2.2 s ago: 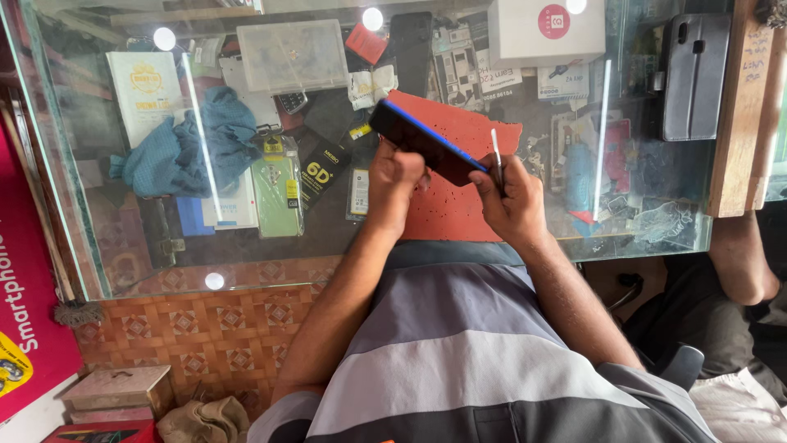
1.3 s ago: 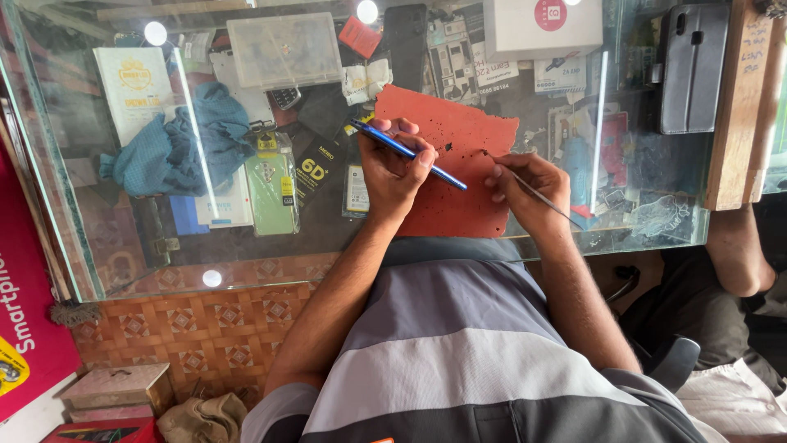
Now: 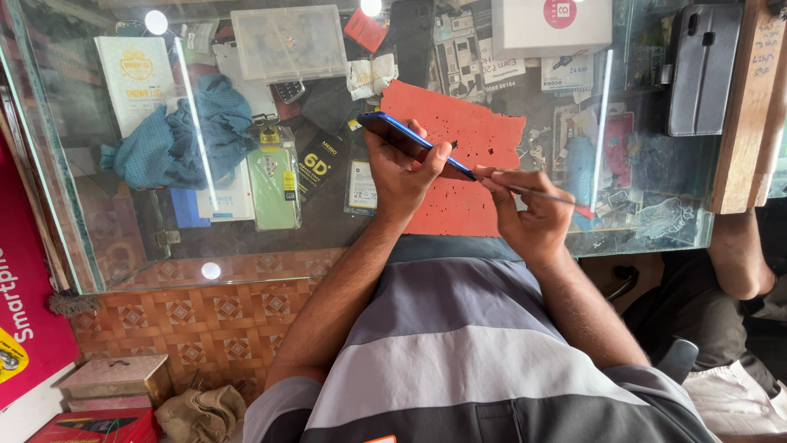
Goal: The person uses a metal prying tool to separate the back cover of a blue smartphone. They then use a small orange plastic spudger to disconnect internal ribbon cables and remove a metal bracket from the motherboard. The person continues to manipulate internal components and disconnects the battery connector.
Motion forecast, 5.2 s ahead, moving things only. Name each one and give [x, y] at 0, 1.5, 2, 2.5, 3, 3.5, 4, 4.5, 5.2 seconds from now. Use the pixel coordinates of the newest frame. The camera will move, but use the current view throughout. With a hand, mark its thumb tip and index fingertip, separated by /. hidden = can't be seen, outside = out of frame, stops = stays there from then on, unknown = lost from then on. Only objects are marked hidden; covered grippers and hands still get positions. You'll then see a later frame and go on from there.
blue smartphone: [416, 146] [436, 128] [431, 128] [424, 147] [422, 140] stops
blue phone back cover: [418, 140] [464, 123] [459, 122] [426, 146] [426, 132] [426, 131] stops
metal prying tool: [535, 193] [476, 153] [519, 141] [587, 111] [552, 178] [562, 196] [523, 227] [498, 229] [535, 192]
left hand: [443, 149]/[401, 124] [470, 138]/[425, 109] [468, 131]/[423, 100] [435, 138]/[379, 92] [438, 134]/[382, 100] [437, 131]/[382, 101] stops
right hand: [492, 181]/[499, 177] [474, 177]/[482, 183] [514, 170]/[515, 180] [599, 143]/[583, 139] [521, 167]/[530, 164] [500, 178]/[514, 176] [479, 174]/[491, 189] [461, 164]/[473, 183] [478, 160]/[493, 166]

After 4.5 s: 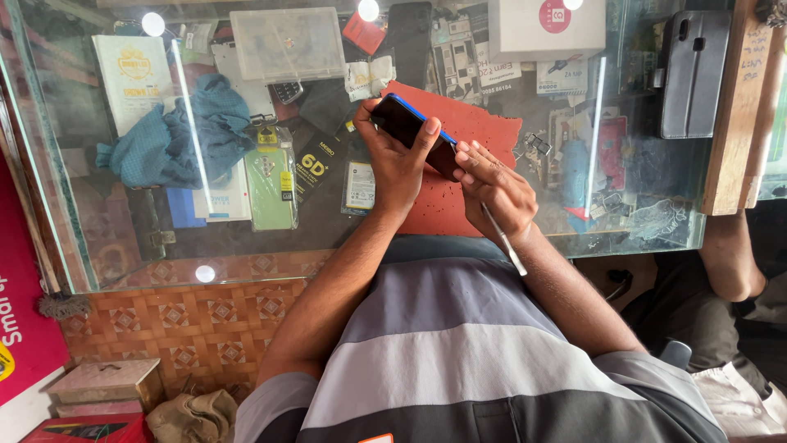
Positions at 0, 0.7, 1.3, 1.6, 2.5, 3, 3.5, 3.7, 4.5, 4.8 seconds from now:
blue smartphone: [419, 134] [422, 138] [419, 138] [418, 135] [435, 150] [442, 153] [439, 149] [433, 148] [439, 150] [431, 142]
blue phone back cover: [423, 122] [426, 126] [423, 128] [423, 121] [447, 138] [456, 143] [454, 135] [450, 133] [454, 137] [450, 127]
metal prying tool: [497, 228] [533, 192] [528, 170] [488, 220] [567, 252] [564, 176] [536, 195] [513, 213] [565, 152] [517, 185]
left hand: [432, 124]/[385, 101] [436, 127]/[387, 100] [433, 126]/[385, 102] [436, 121]/[387, 100] [459, 147]/[402, 107] [473, 155]/[416, 113] [469, 155]/[416, 115] [469, 156]/[411, 118] [472, 151]/[417, 119] [471, 150]/[411, 114]
right hand: [460, 163]/[472, 182] [477, 160]/[492, 166] [465, 152]/[477, 153] [457, 157]/[461, 168] [494, 182]/[513, 201] [495, 157]/[514, 156] [483, 158]/[495, 166] [470, 155]/[483, 172] [482, 142]/[498, 145] [470, 144]/[485, 158]

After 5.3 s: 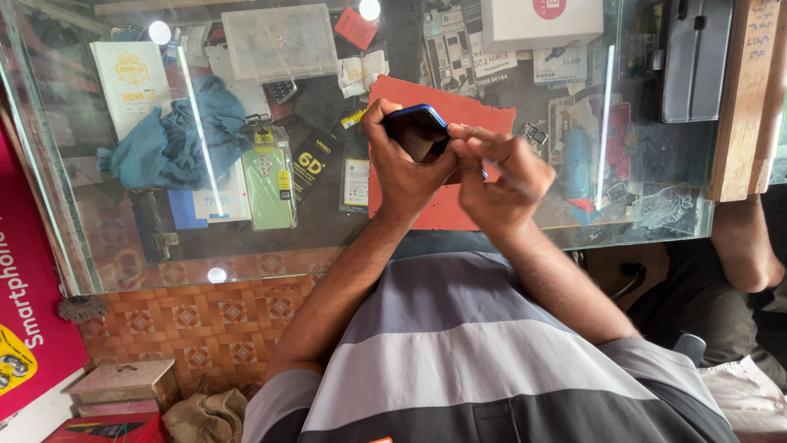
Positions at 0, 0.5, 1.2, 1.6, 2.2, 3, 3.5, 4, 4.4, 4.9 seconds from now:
blue smartphone: [424, 137] [427, 151] [431, 149] [424, 144] [433, 160] [478, 177] [483, 177] [484, 173] [481, 180] [479, 173]
blue phone back cover: [440, 121] [433, 140] [438, 136] [431, 130] [439, 143] [481, 169] [486, 168] [490, 162] [485, 169] [477, 168]
metal prying tool: [510, 180] [538, 182] [549, 165] [506, 184] [556, 172] [648, 222] [635, 231] [565, 283] [611, 212] [575, 278]
left hand: [461, 140]/[400, 108] [448, 149]/[413, 120] [461, 150]/[422, 124] [448, 140]/[412, 117] [459, 155]/[428, 133] [505, 188]/[476, 148] [511, 184]/[476, 143] [514, 187]/[476, 149] [508, 195]/[474, 136] [505, 203]/[494, 150]
right hand: [459, 137]/[476, 151] [466, 153]/[484, 158] [472, 146]/[487, 149] [453, 142]/[470, 153] [475, 153]/[493, 157] [556, 193]/[569, 195] [549, 196]/[561, 194] [524, 185]/[531, 195] [545, 189]/[563, 191] [499, 193]/[511, 196]

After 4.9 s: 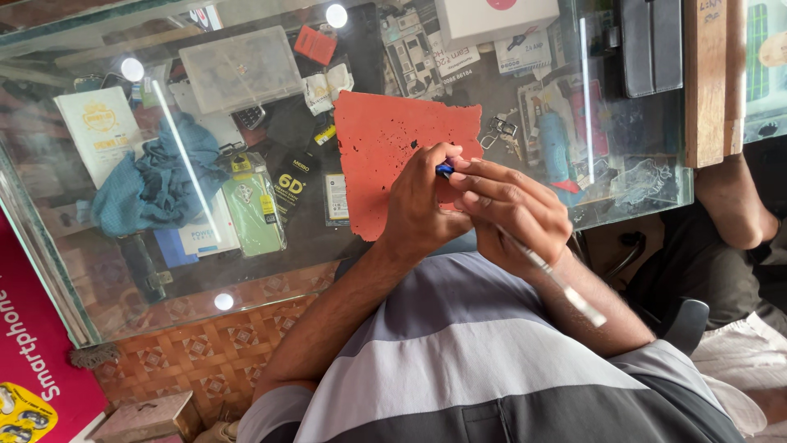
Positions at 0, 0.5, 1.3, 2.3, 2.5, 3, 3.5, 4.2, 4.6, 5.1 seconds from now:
blue smartphone: [446, 172] [464, 181] [398, 157] [401, 161] [408, 168] [397, 180] [397, 179] [400, 186] [393, 187] [393, 187]
blue phone back cover: [444, 167] [464, 172] [400, 147] [402, 154] [408, 160] [418, 147] [421, 136] [411, 134] stops
metal prying tool: [544, 267] [528, 190] [523, 176] [517, 207] [495, 195] [479, 194] [489, 172] [479, 143] [456, 208] [447, 197]
left hand: [478, 197]/[455, 148] [474, 198]/[458, 141] [378, 144]/[349, 124] [415, 163]/[359, 112] [416, 168]/[360, 112] [395, 194]/[362, 114] [357, 153]/[365, 116] [370, 166]/[371, 160] stops
right hand: [461, 191]/[470, 194] [462, 166]/[469, 163] [470, 168]/[479, 167] [442, 187]/[458, 176] [459, 178]/[457, 165] [448, 172]/[449, 156] [462, 147]/[461, 136] [453, 107]/[452, 90] [428, 192]/[416, 184] [417, 184]/[404, 174]

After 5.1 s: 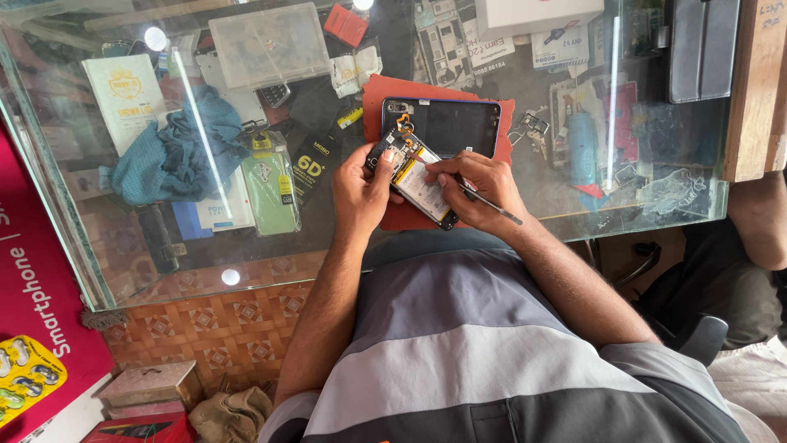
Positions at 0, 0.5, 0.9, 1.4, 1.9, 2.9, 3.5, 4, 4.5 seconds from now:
blue smartphone: [416, 178] [419, 180] [418, 183] [429, 165] [442, 168] [453, 170] [448, 172] [444, 164] [456, 157]
blue phone back cover: [443, 128] [443, 128] [441, 129] [564, 61] [573, 59] stops
metal prying tool: [473, 194] [479, 163] [492, 133] [599, 104] [554, 147] [553, 129] stops
thin orange screwdriver: hidden hidden hidden hidden hidden hidden hidden [626, 12] [492, 67]
left hand: [390, 151]/[393, 146] [388, 154]/[391, 150] [379, 158]/[387, 154] [385, 160]/[387, 145] [434, 192]/[379, 119] [444, 202]/[405, 131] [443, 205]/[401, 134] [444, 202]/[398, 128] [432, 196]/[405, 123]
right hand: [443, 177]/[430, 166] [463, 155]/[454, 139] [465, 167]/[472, 108] [560, 110]/[596, 77] [545, 137]/[545, 128] [660, 63]/[637, 58] unknown

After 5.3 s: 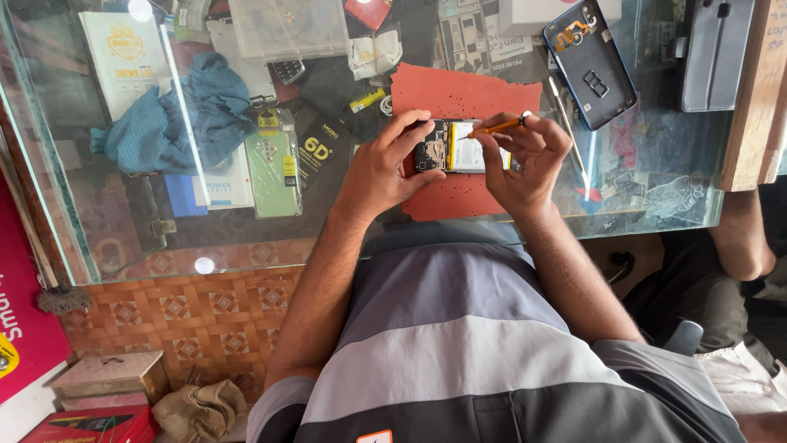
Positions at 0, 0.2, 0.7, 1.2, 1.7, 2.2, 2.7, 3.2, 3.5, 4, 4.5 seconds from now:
thin orange screwdriver: [494, 127] [484, 116] [475, 107] [465, 115] [483, 109] [475, 109] [459, 107] [463, 101] [468, 99] [460, 102] [462, 109]
left hand: [445, 178]/[430, 125] [443, 177]/[431, 125] [443, 176]/[430, 124] [434, 155]/[429, 139] [383, 130]/[345, 93] [446, 180]/[416, 106] [446, 177]/[417, 108] [443, 170]/[421, 137] stops
right hand: [483, 138]/[523, 122] [472, 128]/[511, 110] [463, 119]/[495, 99] [461, 126]/[505, 91] [472, 120]/[510, 100] [464, 123]/[496, 103] [450, 120]/[470, 100] [454, 112]/[474, 88] [454, 109]/[477, 83] [447, 117]/[473, 88] [455, 120]/[474, 95]

